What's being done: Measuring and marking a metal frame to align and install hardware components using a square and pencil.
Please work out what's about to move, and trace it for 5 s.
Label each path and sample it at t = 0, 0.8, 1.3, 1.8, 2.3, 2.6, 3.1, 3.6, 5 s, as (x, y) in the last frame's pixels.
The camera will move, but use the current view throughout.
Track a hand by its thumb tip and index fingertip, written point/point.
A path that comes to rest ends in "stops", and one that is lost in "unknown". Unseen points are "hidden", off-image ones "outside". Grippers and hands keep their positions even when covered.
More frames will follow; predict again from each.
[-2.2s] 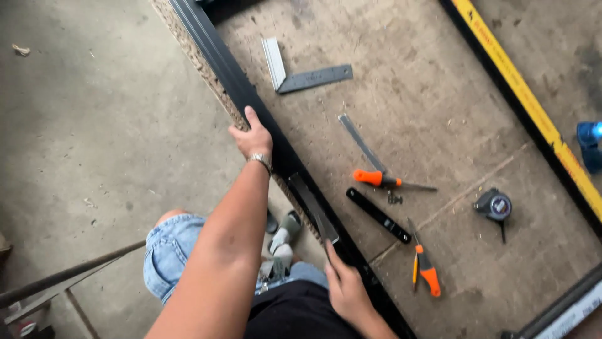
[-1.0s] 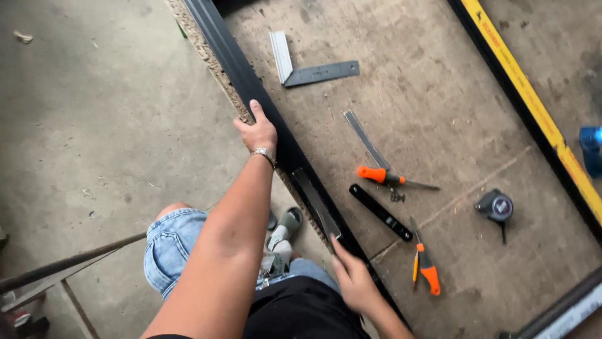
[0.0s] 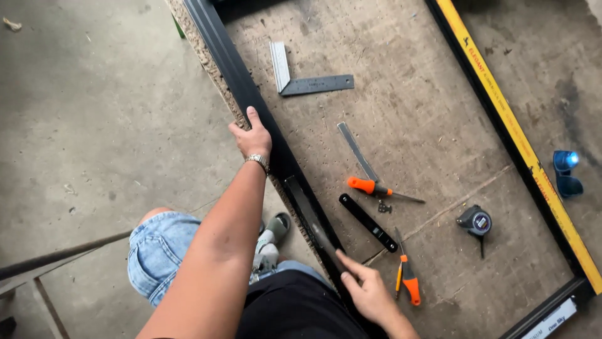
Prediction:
flat metal file: (333, 253) (323, 229) (335, 246) (342, 192) (337, 248) (332, 242) (316, 220) (325, 235) (325, 233)
right hand: (344, 275)/(338, 251) (340, 251)/(328, 232) (348, 272)/(339, 252) (353, 218)/(343, 199) (355, 272)/(344, 252) (346, 264)/(337, 246) (335, 244)/(321, 222) (341, 262)/(328, 237) (339, 255)/(330, 236)

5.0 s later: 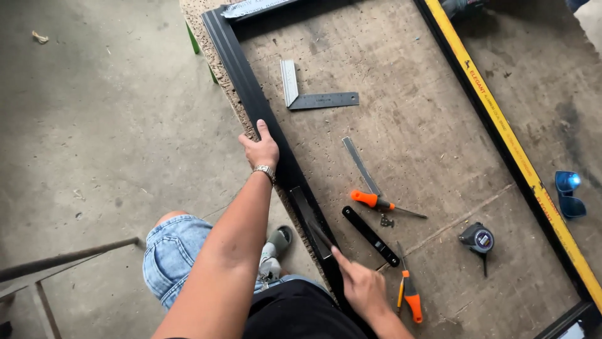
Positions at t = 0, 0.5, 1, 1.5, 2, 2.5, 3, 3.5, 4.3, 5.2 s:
flat metal file: (329, 245) (324, 237) (343, 257) (357, 268) (352, 260) (326, 236) (335, 249) (334, 245) (346, 272) (340, 250)
right hand: (343, 268)/(334, 248) (341, 259)/(326, 240) (360, 280)/(349, 260) (378, 289)/(364, 267) (370, 278)/(356, 251) (336, 254)/(329, 236) (343, 269)/(340, 250) (344, 267)/(339, 246) (369, 294)/(345, 273) (330, 254)/(327, 261)

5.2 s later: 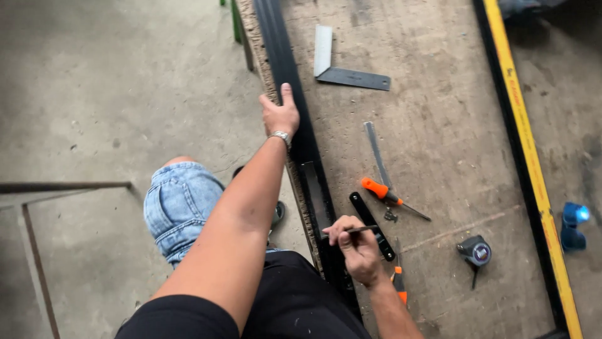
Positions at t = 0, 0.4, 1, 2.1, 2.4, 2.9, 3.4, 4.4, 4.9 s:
flat metal file: (354, 231) (360, 236) (365, 242) (354, 257) (358, 258) (358, 261) (351, 261) (357, 265) (366, 259)
right hand: (343, 233)/(337, 240) (346, 240)/(331, 229) (357, 222)/(353, 248) (342, 231)/(343, 258) (344, 234)/(349, 258) (344, 237)/(347, 262) (336, 237)/(339, 262) (343, 240)/(347, 265) (353, 237)/(352, 262)

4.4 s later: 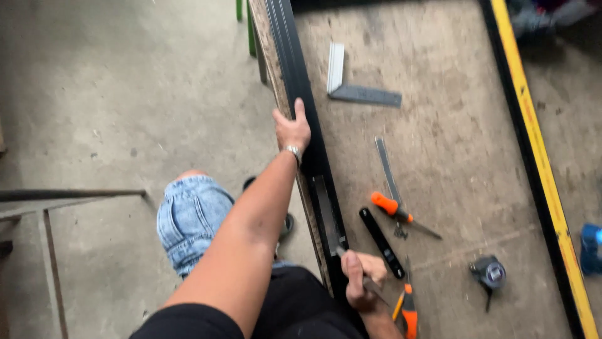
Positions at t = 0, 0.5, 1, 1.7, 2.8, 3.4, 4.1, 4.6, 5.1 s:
flat metal file: (365, 281) (374, 275) (349, 283) (352, 279) (373, 262) (369, 266) (365, 270) (364, 273) (361, 274)
right hand: (351, 255)/(354, 280) (361, 252)/(360, 277) (335, 257)/(341, 282) (347, 254)/(349, 276) (355, 235)/(357, 269) (355, 241)/(357, 268) (351, 245)/(355, 273) (348, 247)/(351, 274) (346, 247)/(349, 274)

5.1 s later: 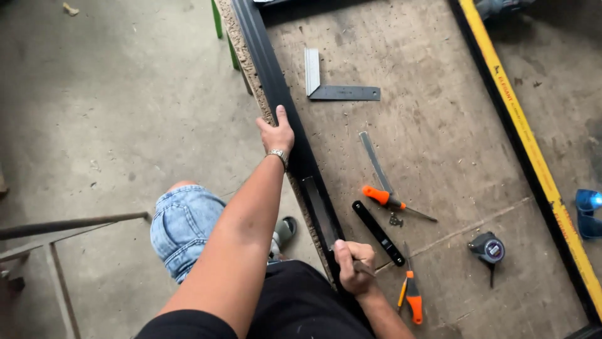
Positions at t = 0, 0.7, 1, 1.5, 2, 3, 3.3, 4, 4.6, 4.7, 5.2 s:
flat metal file: (357, 266) (365, 263) (393, 259) (366, 276) (443, 221) (436, 233) (443, 247) (320, 217) (308, 179) (308, 173) (299, 163)
left hand: (279, 107)/(265, 120) (278, 107)/(259, 118) (279, 108)/(260, 121) (278, 107)/(263, 118) (280, 107)/(262, 118) (282, 106)/(260, 119) (288, 109)/(262, 97) (317, 149)/(329, 149) (296, 170)/(319, 159) stops
right hand: (340, 242)/(347, 267) (348, 241)/(348, 266) (380, 236)/(381, 264) (347, 250)/(354, 274) (422, 215)/(427, 232) (439, 238)/(442, 232) (454, 250)/(450, 247) (311, 231)/(321, 219) (305, 181)/(300, 183) (305, 176)/(297, 181) (295, 171)/(291, 180)

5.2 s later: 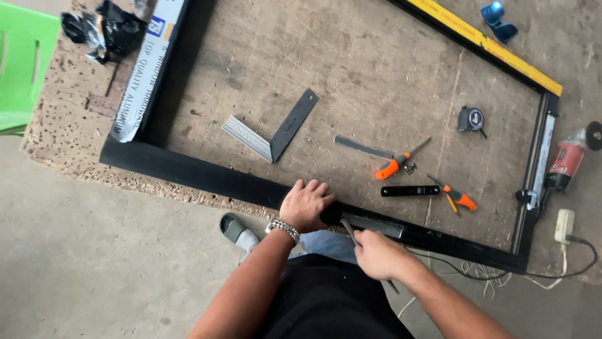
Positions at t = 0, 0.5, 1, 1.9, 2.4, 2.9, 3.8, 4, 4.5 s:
flat metal file: (357, 241) (357, 236) (374, 240) (464, 163) (469, 169) (476, 173) stops
black flush latch handle: (410, 190) (410, 190) (410, 190) (410, 190) (410, 190) (410, 190) (387, 224) (382, 221) (378, 221)
left hand: (333, 225)/(332, 199) (327, 225)/(332, 202) (329, 226)/(334, 199) (327, 165)/(317, 152) (327, 167)/(318, 156) (322, 170)/(313, 164) (321, 172)/(313, 163) (357, 206)/(357, 184) (363, 225)/(363, 209)
right hand: (358, 247)/(361, 254) (362, 248)/(362, 254) (385, 250)/(384, 251) (475, 175)/(476, 168) (495, 184)/(481, 178) (445, 200)/(449, 187) (409, 237)/(409, 226) (406, 231)/(407, 220) (397, 248)/(403, 219)

